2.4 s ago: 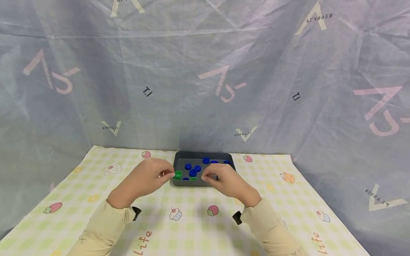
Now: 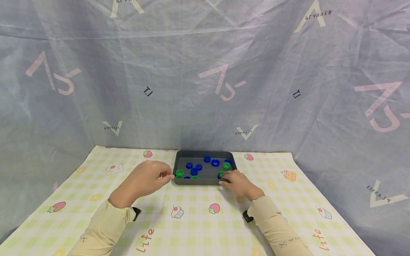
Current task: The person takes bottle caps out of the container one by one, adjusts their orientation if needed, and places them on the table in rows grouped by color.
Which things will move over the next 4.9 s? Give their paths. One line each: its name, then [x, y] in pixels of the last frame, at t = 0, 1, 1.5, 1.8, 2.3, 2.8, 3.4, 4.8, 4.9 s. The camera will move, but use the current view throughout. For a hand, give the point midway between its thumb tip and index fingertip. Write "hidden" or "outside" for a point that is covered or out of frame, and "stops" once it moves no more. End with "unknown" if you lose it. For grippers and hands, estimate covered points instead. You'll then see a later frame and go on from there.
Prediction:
green bottle cap: [222, 174] [223, 172] [226, 162] [221, 159] [207, 165] [196, 176] [181, 184] [161, 195] [161, 196]
left hand: [172, 178] [174, 180] [175, 182] [176, 184] [186, 182] [194, 183] [184, 187] [163, 198] [164, 195]
right hand: [221, 182] [225, 181] [224, 164] [219, 160] [208, 166] [196, 176] [193, 182] [201, 181] [204, 177]

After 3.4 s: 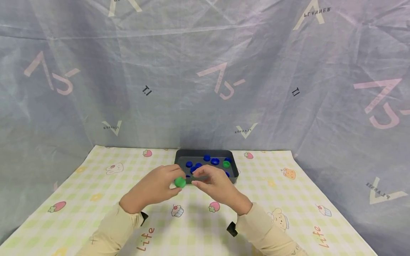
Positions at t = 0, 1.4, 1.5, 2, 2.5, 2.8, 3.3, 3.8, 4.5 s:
green bottle cap: [180, 183] [161, 195] [161, 195] [160, 198] stops
left hand: [183, 186] [163, 197] [164, 195] [168, 188] [172, 189] [172, 190] [173, 192] stops
right hand: [193, 181] [200, 179] [203, 175] [218, 164] [224, 172] [223, 176] [222, 181] [222, 183] [225, 180]

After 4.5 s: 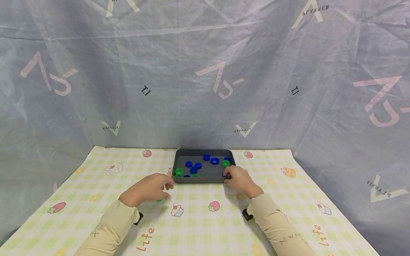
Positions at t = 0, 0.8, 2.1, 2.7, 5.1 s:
large blue bottle cap: [227, 175] [228, 168] [198, 175] [193, 183] hidden
left hand: [171, 194] [172, 193] [195, 183] [197, 186] unknown
right hand: [225, 179] [226, 173] [199, 174] [195, 180] [213, 163]

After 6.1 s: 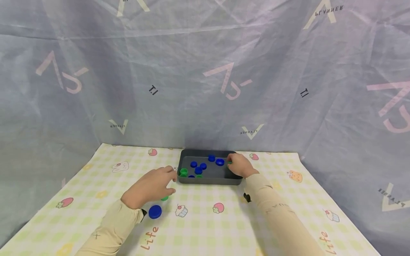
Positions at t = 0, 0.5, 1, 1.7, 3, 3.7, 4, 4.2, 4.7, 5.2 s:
green bottle cap: [230, 164] hidden hidden hidden [211, 162] [188, 177] [184, 177] [180, 179] [179, 192] [177, 195]
left hand: [176, 188] [178, 190] [178, 190] [178, 191] [186, 184] [193, 182] [187, 181] [183, 183] [183, 194] [179, 198]
right hand: [228, 163] [230, 169] [226, 167] [227, 168] [213, 159] [193, 175] [194, 174] [197, 172] [202, 167] [203, 168]

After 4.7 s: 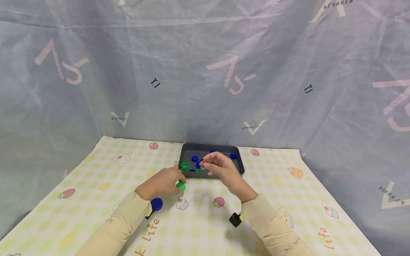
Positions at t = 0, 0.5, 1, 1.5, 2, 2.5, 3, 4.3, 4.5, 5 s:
small blue bottle cap: [233, 156] [233, 156] [233, 156] [233, 156] [233, 156] hidden hidden hidden hidden [227, 164]
left hand: [184, 189] [180, 192] [180, 191] [179, 178] [180, 178] [183, 180] [182, 181] stops
right hand: [204, 163] [205, 163] [204, 166] [201, 172] [200, 170] [222, 153] [229, 160] [230, 157] [232, 155] [224, 162]

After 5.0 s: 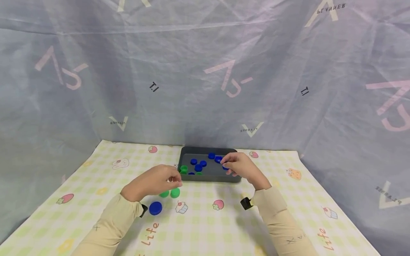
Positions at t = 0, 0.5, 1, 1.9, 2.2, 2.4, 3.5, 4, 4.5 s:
small blue bottle cap: [226, 166] [219, 168] [202, 175] [182, 193] [174, 202] [167, 211] stops
left hand: [181, 186] [183, 181] [195, 180] [185, 197] [174, 207] [170, 208] [169, 210] [172, 199] [185, 182]
right hand: [223, 164] [216, 169] [204, 175] [199, 178] [204, 173] [208, 169] [216, 164] [218, 163] [215, 166]

